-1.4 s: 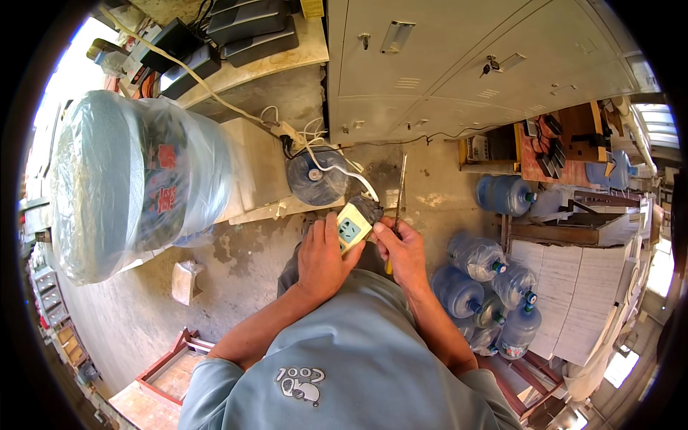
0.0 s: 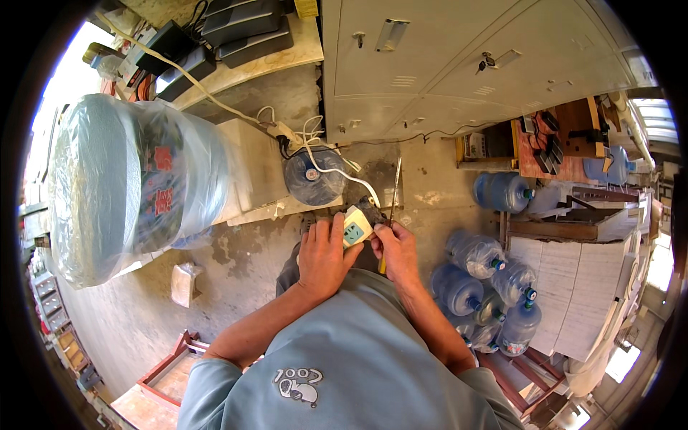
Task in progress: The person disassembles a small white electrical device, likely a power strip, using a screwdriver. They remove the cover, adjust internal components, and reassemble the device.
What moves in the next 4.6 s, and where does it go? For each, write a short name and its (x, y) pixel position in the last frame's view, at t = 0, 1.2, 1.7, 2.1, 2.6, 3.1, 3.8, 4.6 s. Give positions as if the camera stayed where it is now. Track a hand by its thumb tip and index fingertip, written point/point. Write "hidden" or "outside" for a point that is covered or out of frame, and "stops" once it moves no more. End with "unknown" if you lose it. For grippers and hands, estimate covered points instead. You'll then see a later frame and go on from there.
yellow-handled screwdriver: (391, 216) (379, 220) (377, 223) (379, 225) (388, 221) (378, 215) (387, 211) (375, 221)
left hand: (356, 247)/(340, 213) (356, 255)/(345, 223) (358, 256)/(347, 225) (359, 258)/(347, 225) (358, 255)/(344, 224) (359, 254)/(345, 225) (356, 251)/(342, 219) (359, 256)/(342, 227)

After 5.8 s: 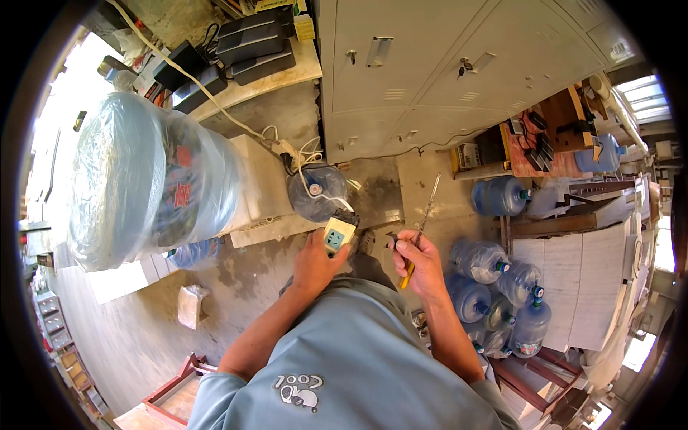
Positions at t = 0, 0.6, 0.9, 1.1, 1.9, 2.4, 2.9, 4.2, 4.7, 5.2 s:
white power strip: (335, 238) (320, 240) (319, 240) (316, 244) (312, 245) (314, 245) (316, 244) (348, 224) (338, 229) (339, 240)
yellow-handled screwdriver: (419, 234) (405, 135) (354, 88) (336, 83) (346, 82) (344, 80) (347, 79) (398, 220) (384, 216) (384, 213)
long strip of black electrical tape: (346, 216) (328, 219) (327, 217) (323, 222) (319, 226) (322, 226) (324, 225) (364, 202) (355, 207) (356, 207)
small scrap of black tape: (392, 236) (372, 132) (332, 94) (315, 89) (337, 84) (330, 82) (329, 82) hidden hidden hidden
left hand: (347, 247)/(324, 231) (336, 247)/(316, 238) (332, 247)/(311, 238) (329, 251)/(309, 244) (322, 253)/(301, 244) (324, 253)/(304, 242) (326, 252)/(305, 241) (360, 238)/(337, 213) (349, 242)/(330, 217) (350, 240)/(335, 224)
right hand: (403, 243)/(400, 236) (381, 135)/(379, 139) (335, 92)/(335, 98) (319, 87)/(323, 94) (336, 86)/(345, 82) (329, 83)/(332, 85) (329, 85)/(338, 80) (378, 225)/(379, 230) (367, 222)/(365, 226) (368, 224)/(367, 226)

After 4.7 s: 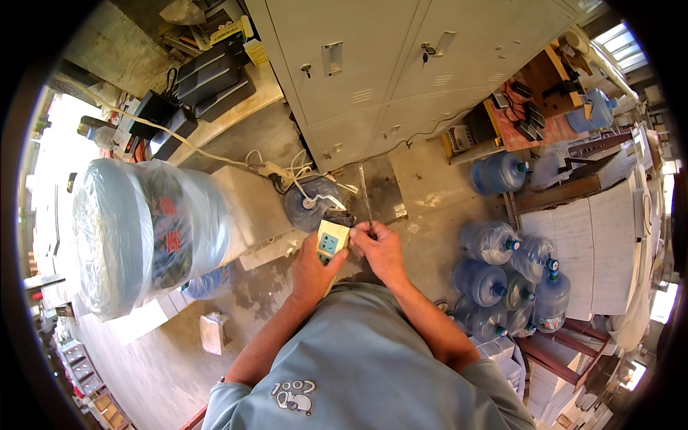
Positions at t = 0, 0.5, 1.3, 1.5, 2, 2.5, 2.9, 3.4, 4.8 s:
white power strip: (329, 243) (332, 253) (331, 252) (332, 247) (330, 259) (310, 267) (310, 276) (321, 279) (340, 256)
yellow-handled screwdriver: (371, 223) (369, 219) (367, 220) (369, 220) (380, 217) (381, 219) (365, 225) (354, 221) (384, 237)
long strip of black electrical tape: (341, 218) (342, 219) (342, 219) (343, 220) (350, 224) (343, 228) (338, 231) (346, 236) (341, 221)
left hand: (341, 253)/(319, 232) (342, 251)/(327, 238) (343, 252)/(324, 235) (345, 254)/(324, 236) (331, 243)/(334, 240) (287, 247)/(330, 251) (289, 250)/(337, 265) (300, 253)/(352, 274) (348, 246)/(333, 246)
right hand: (354, 231)/(354, 235) (355, 234)/(355, 236) (351, 230)/(353, 238) (354, 231)/(355, 238) (366, 229)/(368, 234) (369, 230)/(373, 234) (355, 236)/(356, 241) (344, 234)/(345, 239) (385, 240)/(379, 236)

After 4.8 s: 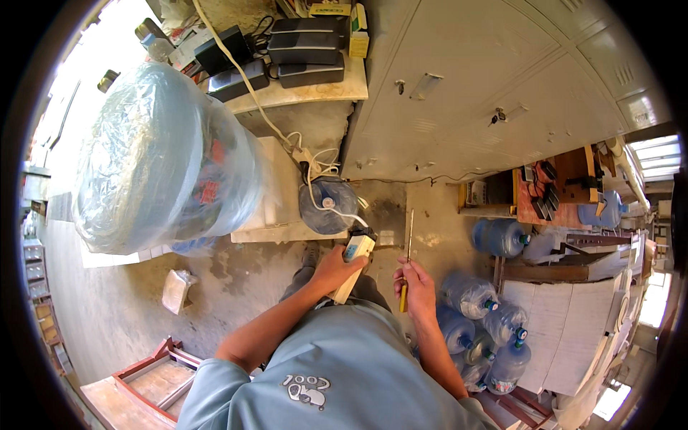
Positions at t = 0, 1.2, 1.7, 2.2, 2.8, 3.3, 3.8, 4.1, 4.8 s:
white power strip: (351, 266) (329, 263) (343, 263) (354, 273) (352, 272) (345, 270) (344, 270) (343, 270) (324, 285)
yellow-handled screwdriver: (407, 263) (356, 98) stops
long strip of black electrical tape: (364, 233) (341, 236) (357, 244) (369, 258) (363, 248) (374, 252) (375, 252) (378, 250) (381, 247)
left hand: (365, 260)/(346, 253) (340, 264)/(324, 255) (350, 276)/(331, 252) (356, 289)/(343, 265) (353, 289)/(338, 264) (348, 286)/(331, 261) (348, 285)/(331, 259) (347, 286)/(330, 260) (336, 276)/(334, 270)
right hand: (404, 266)/(397, 260) (347, 114)/(373, 98) (384, 197)/(384, 197) (358, 247)/(371, 244) (363, 238)/(367, 236) (389, 243)/(385, 240) (397, 243)/(393, 241) (402, 245)/(396, 241) (398, 241)/(397, 236)

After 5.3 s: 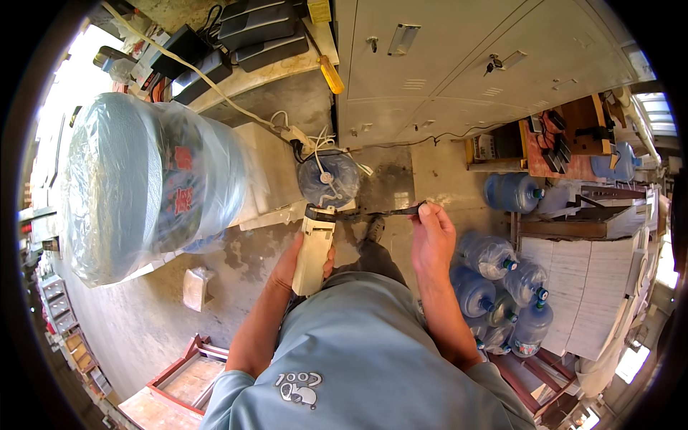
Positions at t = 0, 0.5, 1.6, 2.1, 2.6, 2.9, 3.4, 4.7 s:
white power strip: (314, 252) (311, 256) (318, 258) (306, 260) (304, 275) (300, 271) (287, 268) (292, 286)
long strip of black electrical tape: (382, 213) (385, 213) (410, 246) (385, 235) (353, 230) (344, 228) (328, 218) (308, 223)
left hand: (295, 230)/(332, 241) (286, 229)/(332, 240) (326, 258)/(325, 240) (295, 237)/(320, 239) (278, 243)/(317, 254) (275, 241)/(314, 251) (260, 237)/(298, 248) (279, 252)/(303, 279)
right hand: (424, 209)/(421, 205) (449, 212)/(442, 210) (475, 253)/(469, 252) (449, 243)/(446, 244) (415, 230)/(410, 232) (391, 219)/(385, 224) (377, 223)/(374, 222) (318, 227)/(323, 224)

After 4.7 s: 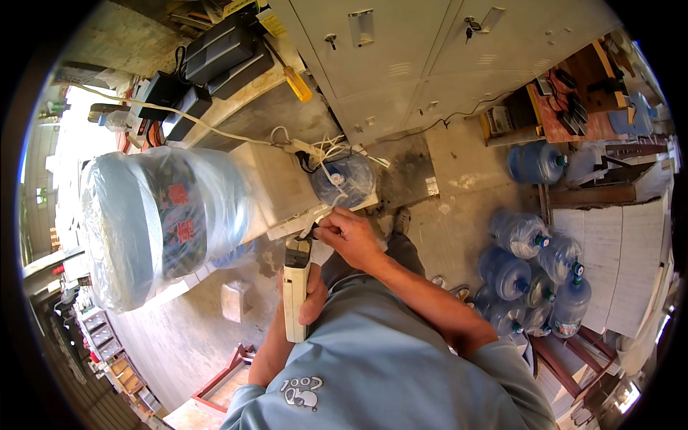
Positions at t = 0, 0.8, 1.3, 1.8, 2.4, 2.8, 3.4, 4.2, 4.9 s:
white power strip: (296, 295) (323, 301) (301, 309) (312, 319) (325, 307) (327, 289) (338, 277) (347, 280) (339, 280)
long strip of black electrical tape: (307, 232) (331, 236) (320, 250) (342, 298) (348, 259) (337, 249) (352, 243) (360, 261) (356, 267)
left hand: (279, 265)/(306, 287) (302, 282)/(333, 297) (287, 291)/(314, 311) (303, 308)/(316, 302) (338, 304)/(335, 297) (339, 291)/(320, 286) (348, 282)/(330, 276) (357, 287)/(339, 281) (346, 293)/(330, 283)
right hand: (318, 234)/(323, 230) (322, 236)/(328, 238) (328, 238)/(322, 250) (370, 222)/(368, 225) (334, 248)/(352, 244) (333, 232)/(338, 232) (362, 230)/(368, 229) (340, 232)/(340, 232) (317, 231)/(318, 229)

